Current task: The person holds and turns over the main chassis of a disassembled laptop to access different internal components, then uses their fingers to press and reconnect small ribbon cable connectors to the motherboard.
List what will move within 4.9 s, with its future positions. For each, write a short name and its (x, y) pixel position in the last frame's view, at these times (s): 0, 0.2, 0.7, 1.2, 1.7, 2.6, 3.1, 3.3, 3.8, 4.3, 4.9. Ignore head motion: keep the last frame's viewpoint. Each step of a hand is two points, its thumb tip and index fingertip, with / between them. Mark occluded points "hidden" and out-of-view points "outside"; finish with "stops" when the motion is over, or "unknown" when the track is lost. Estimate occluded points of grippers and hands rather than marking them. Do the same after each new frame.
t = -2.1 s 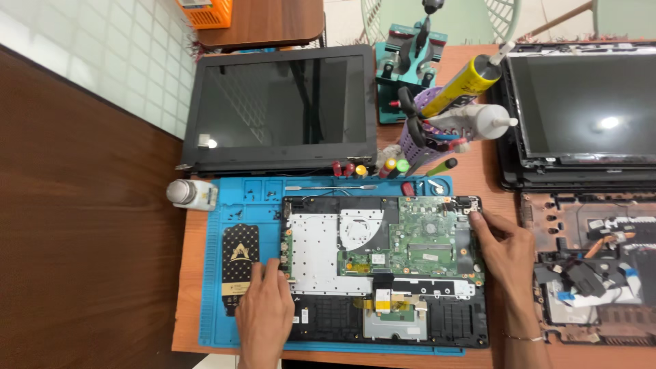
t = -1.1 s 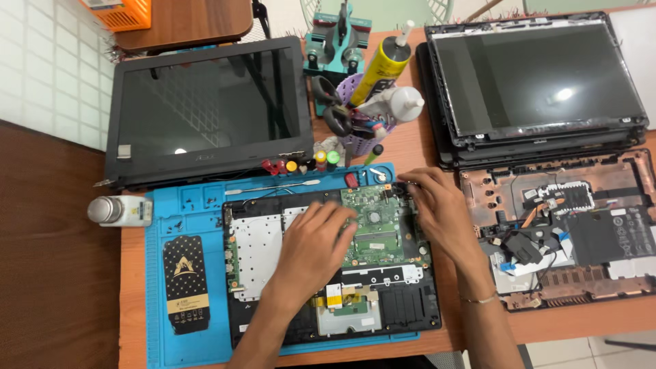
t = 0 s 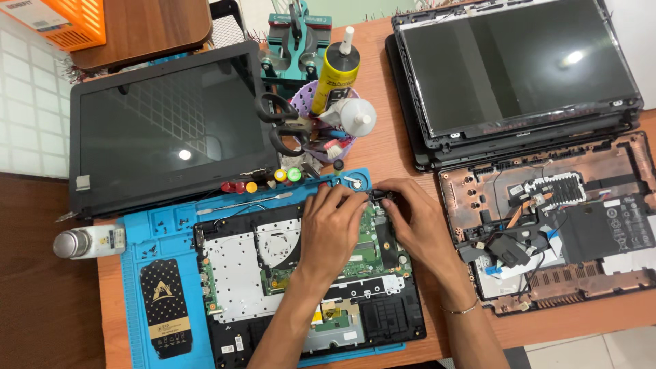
left hand: (365, 207)/(364, 197) (351, 215)/(363, 196) (363, 207)/(365, 202) (362, 216)/(368, 205) (367, 213)/(373, 207) (375, 210)/(369, 206) (365, 215)/(362, 210) (355, 219)/(362, 207) (362, 218)/(363, 212) (372, 222)/(363, 213) (361, 217)/(356, 206)
right hand: (383, 201)/(382, 185) (384, 203)/(382, 187) (384, 204)/(382, 189) (383, 203)/(382, 189) (385, 202)/(383, 187) (389, 211)/(385, 205) (390, 222)/(378, 206) (392, 225)/(378, 208) (388, 216)/(376, 195) (387, 214)/(373, 194) (392, 211)/(373, 192)

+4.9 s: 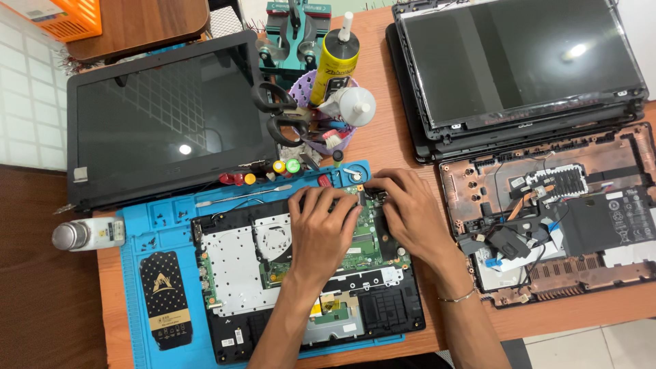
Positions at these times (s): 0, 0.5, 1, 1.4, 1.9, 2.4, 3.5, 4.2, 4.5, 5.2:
left hand: (359, 210)/(355, 199) (358, 214)/(358, 202) (362, 224)/(359, 203) (364, 228)/(358, 202) (359, 229)/(360, 203) (346, 219)/(357, 193) (339, 213)/(357, 194) (343, 212)/(355, 194) (343, 211)/(354, 194) (348, 207)/(353, 194)
right hand: (391, 204)/(372, 184) (383, 201)/(372, 187) (389, 200)/(369, 189) (368, 213)/(367, 191) (368, 213)/(368, 194) (369, 215)/(376, 196) (366, 215)/(367, 197) (364, 209)/(367, 190) stops

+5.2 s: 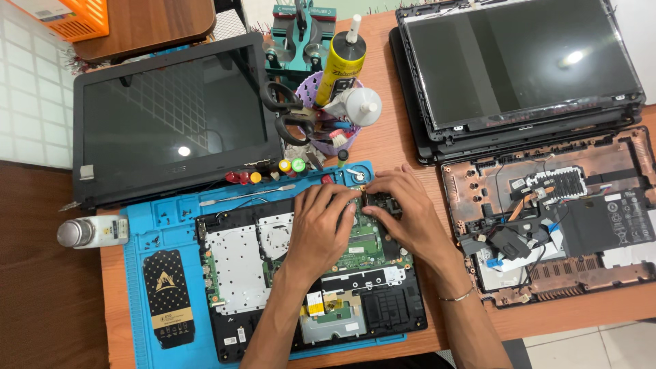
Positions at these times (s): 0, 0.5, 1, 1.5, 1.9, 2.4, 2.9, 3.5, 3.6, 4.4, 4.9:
right hand: (366, 212)/(370, 192) (374, 210)/(375, 193) (378, 207)/(374, 191) (378, 207)/(374, 189) (375, 207)/(373, 191) (374, 207)/(371, 191) (374, 208)/(370, 192) (374, 207)/(370, 192) (374, 207)/(369, 192) (381, 203)/(385, 194) (381, 201)/(387, 193)

